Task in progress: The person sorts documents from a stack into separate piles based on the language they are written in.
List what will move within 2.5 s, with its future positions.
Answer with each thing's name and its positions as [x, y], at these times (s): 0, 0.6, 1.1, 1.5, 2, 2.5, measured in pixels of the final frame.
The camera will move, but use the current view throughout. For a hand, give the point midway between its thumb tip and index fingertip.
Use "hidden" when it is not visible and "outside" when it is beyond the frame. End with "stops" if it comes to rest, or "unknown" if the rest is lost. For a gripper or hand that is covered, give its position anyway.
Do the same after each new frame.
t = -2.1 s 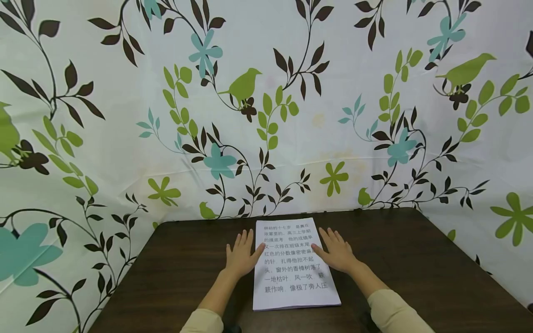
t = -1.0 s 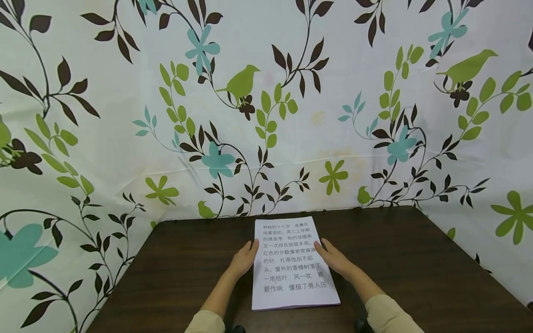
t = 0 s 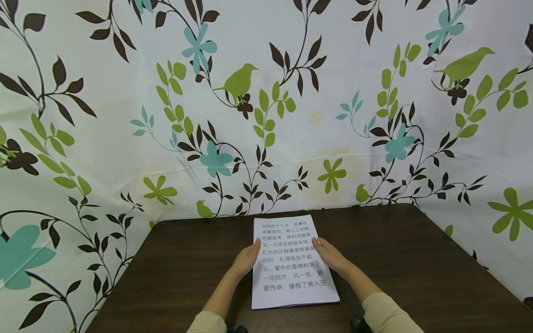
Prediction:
left hand: [258, 246] [259, 244] [258, 242] [252, 257] [255, 259] [248, 251]
right hand: [314, 242] [313, 244] [317, 242] [320, 255] [321, 257] [316, 249]

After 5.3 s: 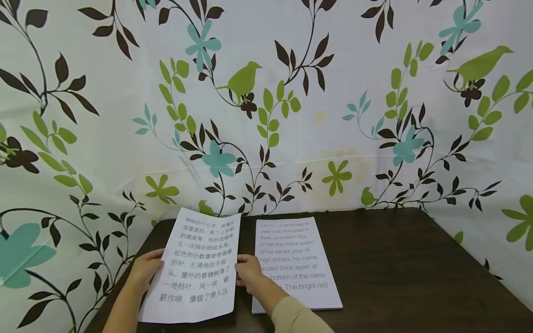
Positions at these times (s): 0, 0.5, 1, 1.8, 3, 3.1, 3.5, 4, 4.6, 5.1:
right hand: [230, 266] [232, 273] [231, 272] [233, 265] [279, 235] [282, 233] [300, 228] [317, 226] [329, 242] [327, 256]

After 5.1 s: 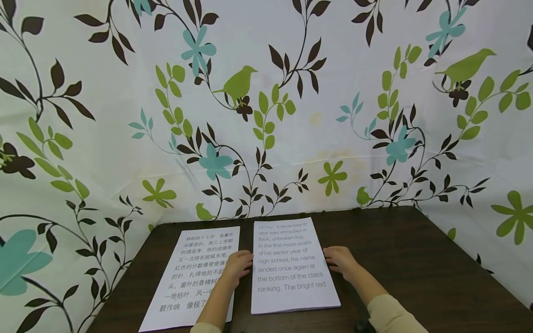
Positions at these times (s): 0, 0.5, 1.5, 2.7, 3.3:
white sheet with English text: [292, 261] [292, 261] [292, 262] [294, 262] [302, 254]
left hand: [247, 258] [248, 261] [252, 259] [256, 273] [263, 262]
right hand: [324, 255] [324, 257] [323, 253] [324, 269] [334, 260]

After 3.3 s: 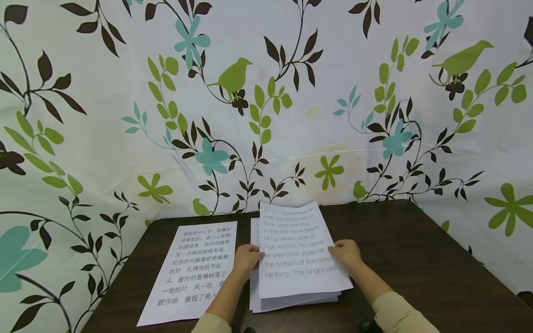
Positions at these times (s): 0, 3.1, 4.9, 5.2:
white sheet with English text: [299, 248] [389, 236] [382, 255] [381, 256]
left hand: [260, 257] [352, 245] [348, 267] [345, 265]
right hand: [330, 253] [437, 244] [425, 264] unknown

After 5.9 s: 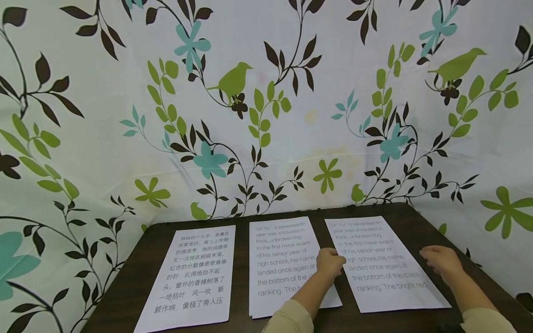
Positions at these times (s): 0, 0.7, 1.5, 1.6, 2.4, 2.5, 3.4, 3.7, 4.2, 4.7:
left hand: [343, 260] [320, 245] [280, 238] [275, 240] [247, 260] [246, 263] [245, 267] [245, 267] [244, 265] [247, 268]
right hand: [428, 254] [397, 229] [354, 225] [350, 226] [334, 251] [331, 255] [325, 268] [324, 271] [320, 268] [319, 270]

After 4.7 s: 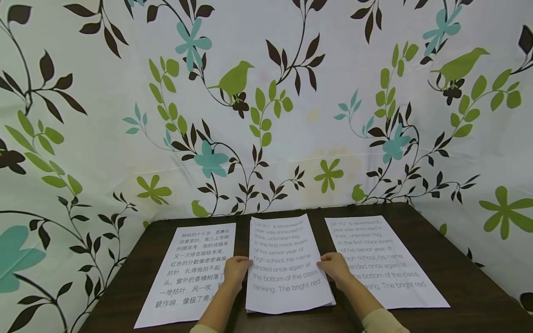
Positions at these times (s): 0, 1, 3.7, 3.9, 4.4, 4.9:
white sheet with English text: [286, 261] [297, 246] [392, 244] [389, 245] [383, 254] [383, 256]
left hand: [247, 265] [257, 254] [354, 252] [353, 254] [349, 259] [347, 263]
right hand: [319, 268] [332, 254] unknown

